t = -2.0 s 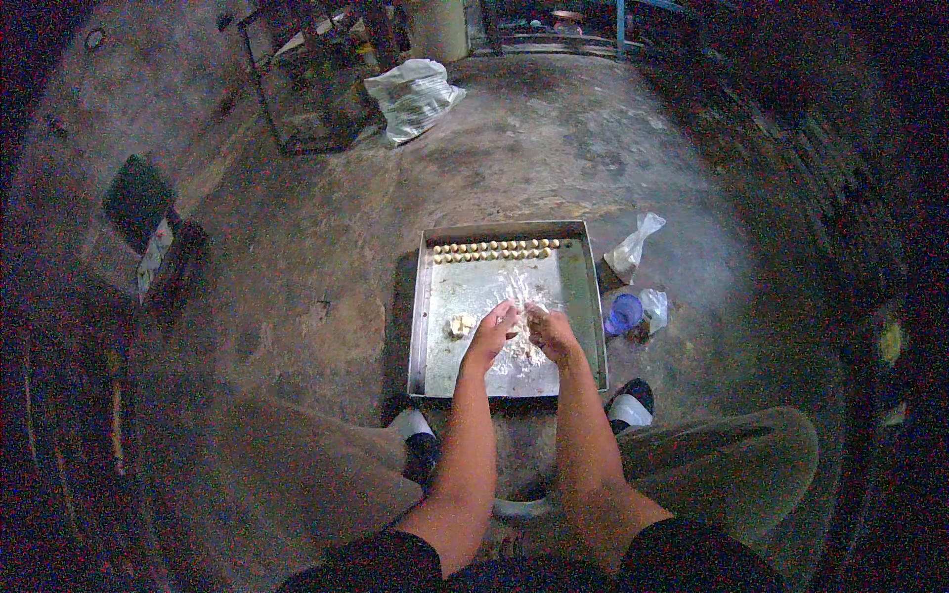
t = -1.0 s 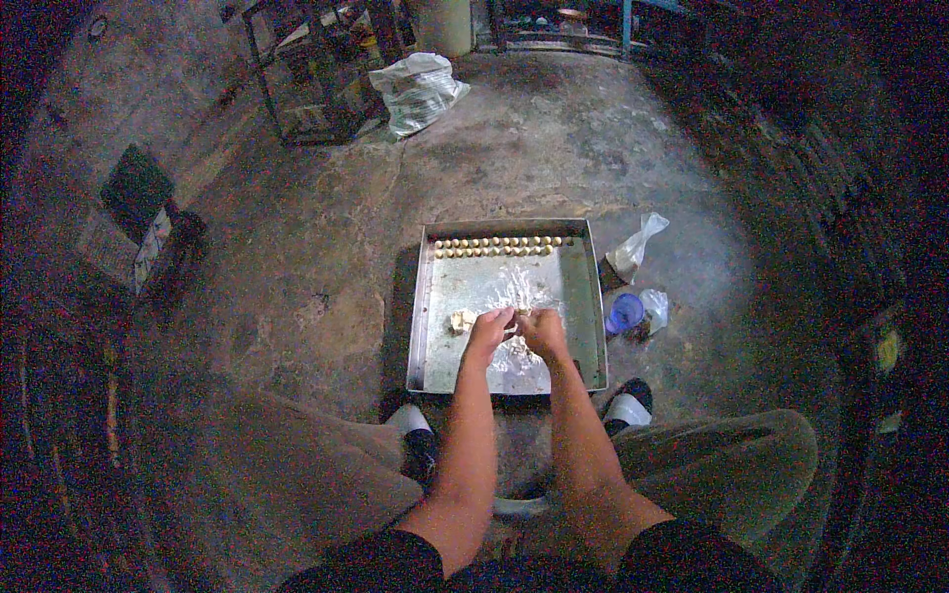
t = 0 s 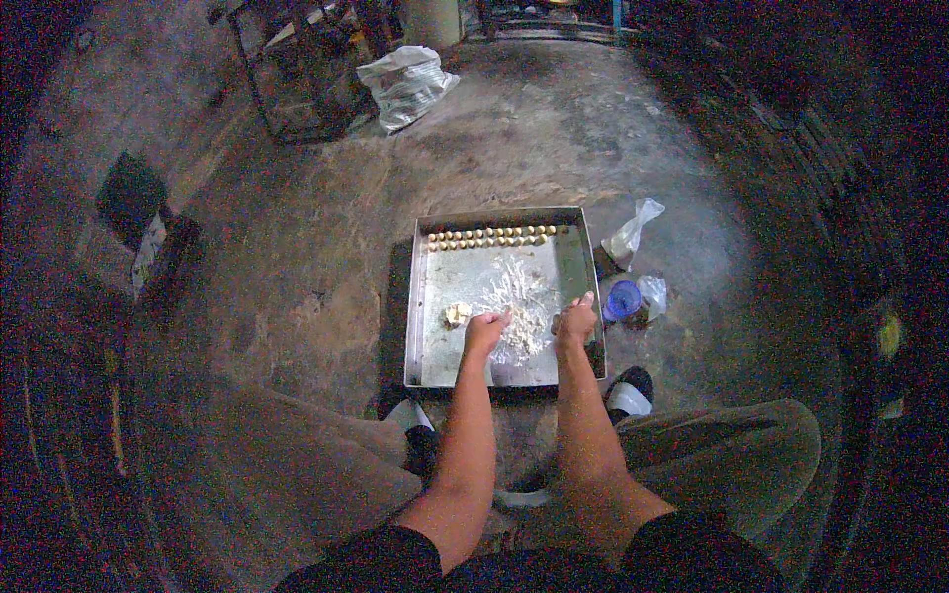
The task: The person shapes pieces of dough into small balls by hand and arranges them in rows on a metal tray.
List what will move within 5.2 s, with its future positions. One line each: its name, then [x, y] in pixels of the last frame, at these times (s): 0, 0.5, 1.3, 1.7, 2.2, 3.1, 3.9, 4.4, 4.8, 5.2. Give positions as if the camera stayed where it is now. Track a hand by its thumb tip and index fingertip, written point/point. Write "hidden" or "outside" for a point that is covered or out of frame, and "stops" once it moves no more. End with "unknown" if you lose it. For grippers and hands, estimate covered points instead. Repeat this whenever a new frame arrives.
blue plastic cup: [623, 299] [623, 299] [623, 299] [623, 299] [623, 299] [623, 299] [623, 299] [623, 299] [616, 301] [597, 274]
small lump of dough: [503, 317] [514, 306] [463, 336] [452, 332] stops
left hand: [511, 314]/[506, 324] [515, 314]/[508, 298] [478, 350]/[463, 335] [525, 331]/[502, 317] [523, 315]/[516, 303] [501, 326]/[503, 323] [525, 361]/[516, 324] [513, 346]/[502, 316] [499, 326]/[499, 318] [502, 324]/[492, 326]
right hand: [590, 289]/[570, 305] [516, 312]/[512, 309] [523, 338]/[527, 332] [552, 325]/[567, 304] [537, 316]/[540, 299] [548, 319]/[549, 318] [565, 327]/[559, 313] [636, 335]/[645, 284] [611, 318]/[630, 289] [593, 295]/[608, 259]

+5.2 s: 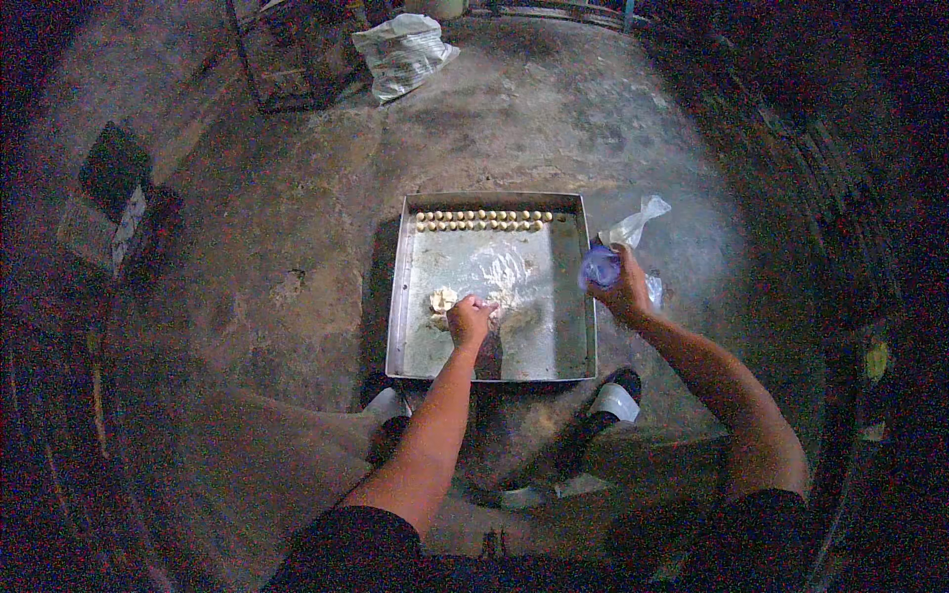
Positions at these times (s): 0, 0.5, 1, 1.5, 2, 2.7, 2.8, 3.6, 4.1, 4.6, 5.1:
blue plastic cup: [601, 267] [535, 298] [537, 294] [535, 295] [531, 295] [532, 301] [532, 301] [532, 297] [552, 285] [632, 265] [619, 293]
left hand: [492, 308]/[481, 309] [479, 306]/[472, 310] [487, 307]/[488, 304] [485, 309]/[486, 308] [486, 313]/[490, 312] [488, 320]/[486, 315] [487, 321]/[486, 315] [482, 316]/[484, 312] [488, 313]/[484, 310] [500, 313]/[497, 305] [498, 299]/[506, 290]
right hand: [593, 287]/[611, 251] [543, 320]/[540, 278] [548, 320]/[538, 277] [546, 318]/[537, 276] [543, 320]/[533, 279] [544, 324]/[536, 286] [544, 324]/[536, 287] [545, 319]/[536, 282] [556, 308]/[561, 264] [624, 272]/[650, 251] [613, 302]/[636, 281]

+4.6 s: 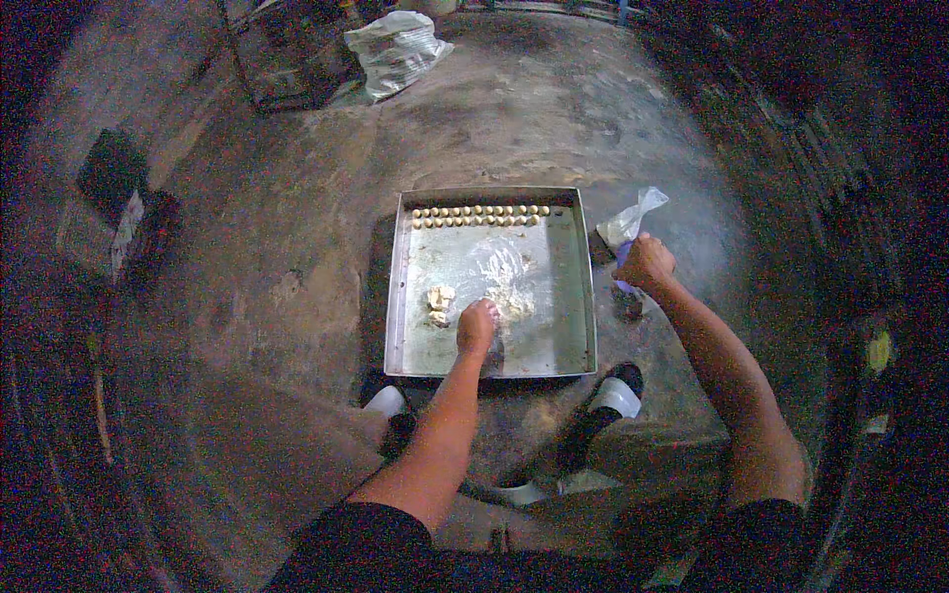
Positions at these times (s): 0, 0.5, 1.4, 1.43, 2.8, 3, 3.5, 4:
blue plastic cup: [626, 265] [613, 293] stops
left hand: [493, 314]/[490, 306] [491, 300]/[499, 291] [477, 299]/[474, 292] [476, 300]/[473, 292] [493, 301]/[501, 279] [492, 324]/[496, 315] [487, 322]/[485, 303] [483, 314]/[485, 299]
right hand: [618, 272]/[644, 251] [607, 302]/[630, 281] [521, 284]/[510, 265] [520, 286]/[507, 267] [529, 285]/[522, 271] [523, 298]/[514, 284] [527, 321]/[526, 308] [517, 309]/[515, 298]

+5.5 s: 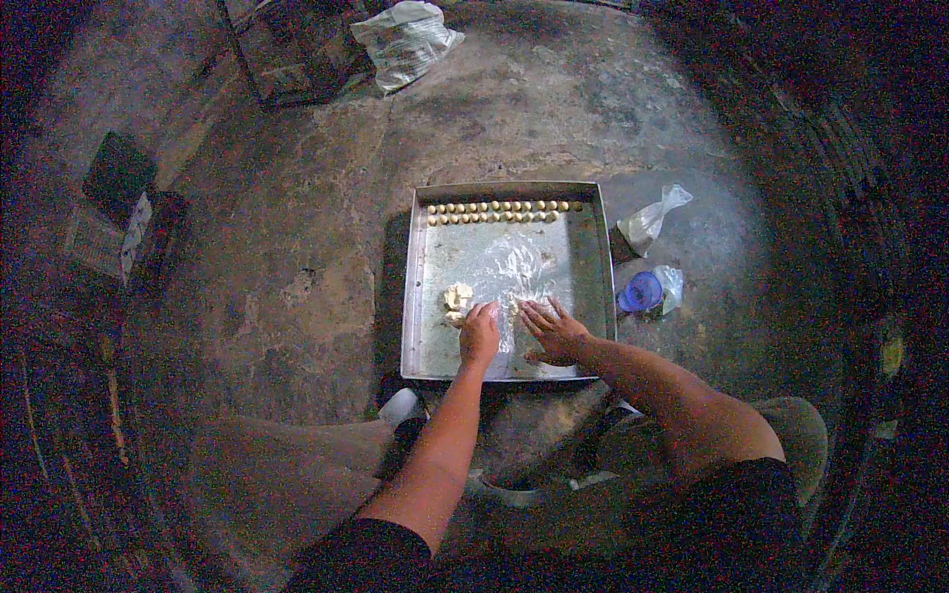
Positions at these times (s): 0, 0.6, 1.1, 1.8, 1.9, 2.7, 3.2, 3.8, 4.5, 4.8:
pile of dough crumbs: [519, 308] [527, 311] [523, 312] [523, 312] [523, 312] [523, 312] [523, 312] [539, 303] stops
left hand: [493, 317]/[493, 303] [539, 341]/[525, 303] [527, 338]/[516, 298] [523, 335]/[504, 302] [523, 336]/[504, 303] [526, 338]/[518, 300] [510, 328]/[503, 302] [516, 309]/[519, 294] [510, 310]/[504, 312] [510, 306]/[511, 297]
right hand: [528, 355]/[524, 314] [546, 327]/[549, 292] [537, 334]/[543, 294] [532, 344]/[527, 306] [532, 344]/[526, 307] [534, 348]/[542, 300] [522, 351]/[541, 307] [554, 304]/[553, 301] [538, 312]/[540, 312] [542, 307]/[544, 307]

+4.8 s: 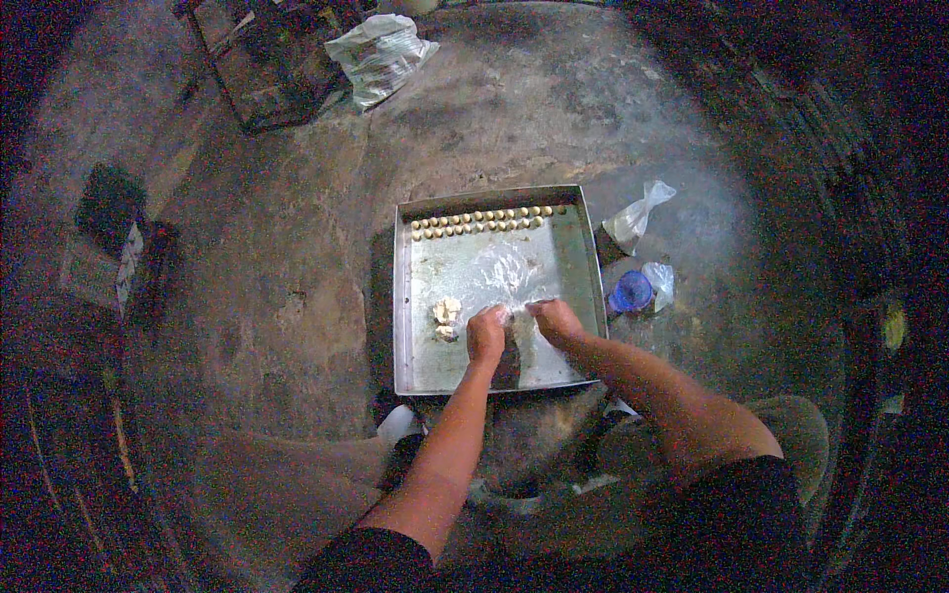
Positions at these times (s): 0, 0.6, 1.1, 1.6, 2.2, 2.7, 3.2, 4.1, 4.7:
left hand: [499, 315]/[499, 306] [504, 319]/[500, 291] [505, 330]/[508, 322] [490, 323]/[487, 321] [503, 324]/[502, 307] [487, 326]/[486, 322] [495, 339]/[496, 325] stops
right hand: [531, 314]/[534, 314] [536, 296]/[523, 277] [524, 317]/[523, 314] [517, 332]/[517, 334] [525, 321]/[526, 309] [499, 330]/[503, 308] [531, 314]/[528, 301] [530, 316]/[526, 303] [520, 329]/[523, 324]

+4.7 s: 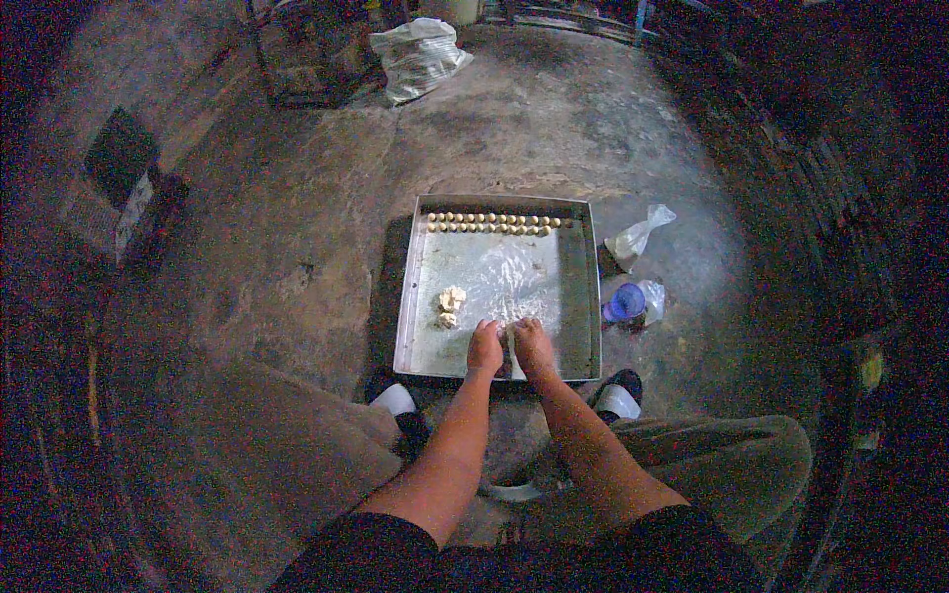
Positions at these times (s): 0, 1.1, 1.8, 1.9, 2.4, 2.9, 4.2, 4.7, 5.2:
small lump of dough: [446, 319] [446, 319] [503, 314] [519, 316] [519, 309] [528, 314] [537, 309] [529, 307] [520, 312]
left hand: [494, 332]/[497, 322] [497, 311]/[494, 309] [504, 324]/[497, 311] [519, 318]/[513, 308] [517, 304]/[514, 306] [526, 304]/[529, 307] [527, 313]/[525, 310] [528, 314]/[518, 307] [521, 311]/[509, 303]
right hand: [518, 328]/[520, 325] [516, 318]/[521, 302] [539, 309]/[540, 303] [532, 307]/[533, 301] [522, 313]/[528, 302] [535, 321]/[533, 312] [535, 317]/[541, 309] [530, 322]/[532, 308] [524, 324]/[535, 320]

